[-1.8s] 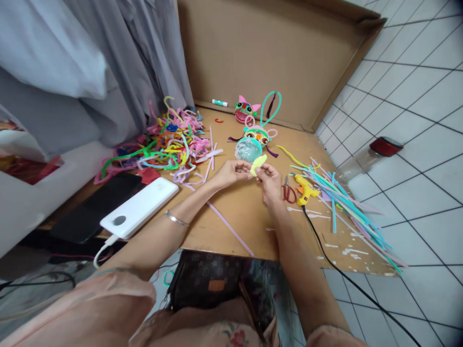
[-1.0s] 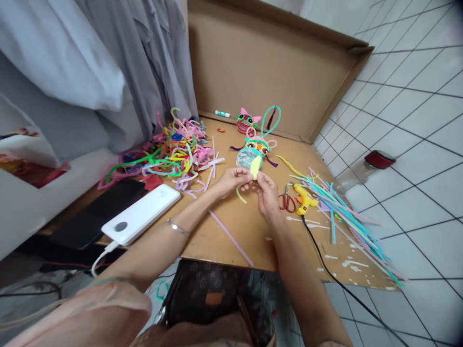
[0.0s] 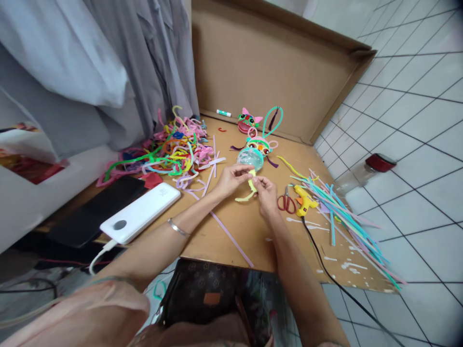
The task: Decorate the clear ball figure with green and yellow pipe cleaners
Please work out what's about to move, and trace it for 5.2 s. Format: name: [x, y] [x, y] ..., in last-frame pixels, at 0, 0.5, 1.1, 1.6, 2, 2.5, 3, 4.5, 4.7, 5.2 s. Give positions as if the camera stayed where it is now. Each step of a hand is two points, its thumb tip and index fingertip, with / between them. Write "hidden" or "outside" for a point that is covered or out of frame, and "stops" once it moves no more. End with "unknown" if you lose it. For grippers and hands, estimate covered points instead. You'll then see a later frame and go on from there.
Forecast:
folded pale yellow pipe cleaner piece: [252, 179] [252, 181] [248, 181] [255, 176] [249, 167] [233, 143] [247, 136] [217, 152] [221, 155] [219, 149]
red-handled scissors: [287, 200] [287, 200] [287, 200] [287, 200] [287, 200] [287, 200] [287, 200] hidden [286, 190] [258, 181]
left hand: [254, 176]/[254, 169] [254, 177]/[253, 173] [253, 172]/[250, 176] [258, 180]/[253, 179] [250, 170]/[245, 172] [234, 146]/[229, 147] [244, 138]/[242, 138] [227, 156]/[225, 154] [233, 157]/[231, 156] [229, 152]/[228, 157]
right hand: [253, 178]/[252, 182] [253, 179]/[253, 183] [249, 180]/[249, 185] [255, 178]/[255, 182] [262, 174]/[253, 173] [236, 187]/[237, 177] [256, 176]/[252, 176] [283, 196]/[283, 195] [284, 200]/[284, 199] [254, 187]/[252, 178]

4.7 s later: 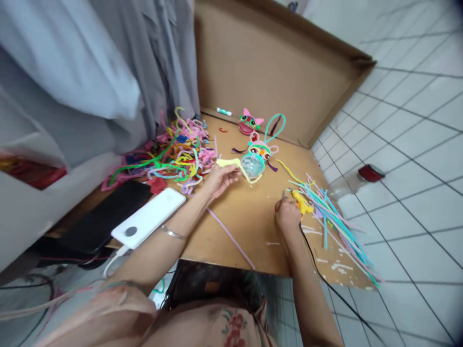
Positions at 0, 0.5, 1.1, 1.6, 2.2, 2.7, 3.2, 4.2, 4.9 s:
folded pale yellow pipe cleaner piece: [228, 163] [225, 157] [236, 172] [239, 175] [241, 179] [239, 173] [243, 177] [253, 170] [255, 169]
red-handled scissors: [285, 195] [264, 192] [254, 198] [255, 198] [257, 202] [245, 211] stops
short thin yellow pipe cleaner strand: hidden [242, 181] [235, 201] [236, 199] [234, 207] [238, 193] stops
left hand: [239, 166]/[237, 164] [236, 161]/[234, 164] [244, 180]/[239, 180] [243, 178]/[244, 182] [246, 182]/[245, 186] [243, 173]/[242, 179] [247, 180]/[243, 186] [249, 180]/[246, 182] [251, 178]/[247, 180]
right hand: [283, 204]/[283, 202] [260, 197]/[257, 187] [248, 202]/[244, 197] [248, 205]/[245, 198] [248, 208]/[247, 203] [252, 216]/[243, 202] [242, 188]/[246, 192] [247, 180]/[252, 186] [248, 178]/[252, 185]

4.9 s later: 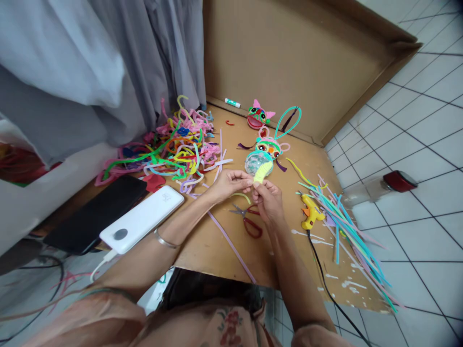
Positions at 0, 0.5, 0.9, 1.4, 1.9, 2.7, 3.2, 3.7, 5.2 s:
folded pale yellow pipe cleaner piece: [262, 173] [262, 173] [262, 173] [260, 174] [260, 175] [262, 172] [261, 175] [259, 175] [272, 157]
left hand: [257, 183]/[252, 184] [255, 184]/[252, 185] [256, 185]/[252, 185] [254, 185]/[250, 185] [256, 187]/[249, 188] [258, 184]/[250, 184] [256, 184]/[252, 186] [255, 185]/[252, 184] [262, 175]/[261, 151]
right hand: [254, 182]/[258, 191] [255, 183]/[257, 192] [254, 183]/[257, 192] [253, 185]/[254, 193] [250, 186]/[252, 193] [254, 185]/[252, 190] [253, 186]/[254, 193] [251, 186]/[253, 193] [269, 158]/[270, 158]

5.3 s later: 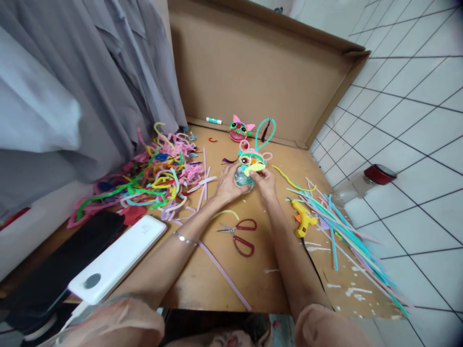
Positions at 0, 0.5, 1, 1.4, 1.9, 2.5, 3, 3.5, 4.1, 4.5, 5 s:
folded pale yellow pipe cleaner piece: [254, 169] [251, 171] [252, 171] [254, 172] [253, 171] [253, 171] [254, 172] [254, 172] [256, 171] [251, 173] [239, 175]
clear ball with green rim: [243, 177] [236, 182] [236, 183] [237, 184] [236, 184] [237, 185] [236, 184] [236, 185] [238, 185] [235, 188] [233, 195]
left hand: [248, 187]/[242, 164] [243, 191]/[229, 168] [245, 193]/[231, 170] [243, 193]/[232, 171] [243, 194]/[231, 171] [244, 194]/[233, 172] [244, 193]/[232, 172] [245, 194]/[233, 172] [243, 191]/[233, 171] [240, 184]/[234, 172] [235, 179]/[235, 184]
right hand: [249, 171]/[251, 170] [244, 173]/[247, 171] [245, 176]/[247, 173] [247, 176]/[250, 175] [247, 176]/[249, 175] [246, 176]/[249, 176] [247, 176]/[248, 174] [246, 176]/[248, 176] [248, 174]/[251, 173] [243, 180]/[246, 176] [235, 180]/[241, 183]

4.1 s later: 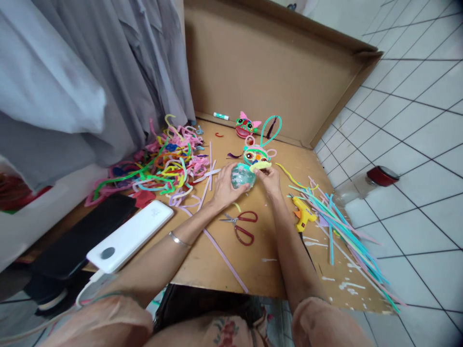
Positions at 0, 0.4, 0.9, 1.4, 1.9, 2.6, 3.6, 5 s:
folded pale yellow pipe cleaner piece: [260, 166] [255, 167] [244, 168] [240, 175] [239, 179] [236, 186] [241, 163] [246, 181]
left hand: [246, 185]/[238, 165] [244, 177]/[239, 166] [240, 171]/[239, 177] [239, 171]/[237, 176] [240, 171]/[238, 177] [240, 170]/[237, 178] [241, 169]/[237, 175] [243, 184]/[237, 191]
right hand: [252, 168]/[255, 168] [247, 172]/[250, 170] [240, 172]/[246, 176] [234, 178]/[244, 183] [237, 173]/[247, 180] [236, 178]/[241, 185] [237, 173]/[244, 178] [258, 194]/[255, 198]

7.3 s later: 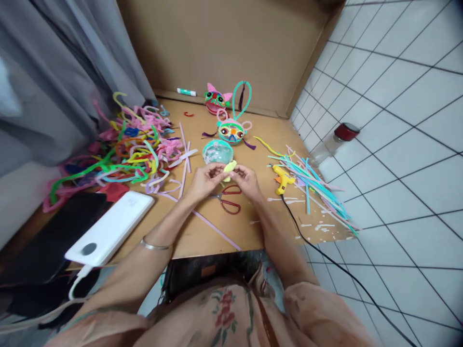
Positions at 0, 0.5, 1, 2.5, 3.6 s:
folded pale yellow pipe cleaner piece: [229, 169] [233, 170] [237, 178] [230, 185] [240, 176]
short thin yellow pipe cleaner strand: [214, 181] [214, 181] [214, 181] [227, 174] [225, 180]
left hand: [231, 175]/[228, 169] [230, 174]/[230, 172] [238, 180]/[236, 179] [221, 172]/[218, 177] [221, 172]/[223, 173]
right hand: [231, 173]/[230, 173] [264, 177]/[262, 177] [236, 181]/[240, 183] [231, 185]/[229, 188] [242, 176]/[242, 181]

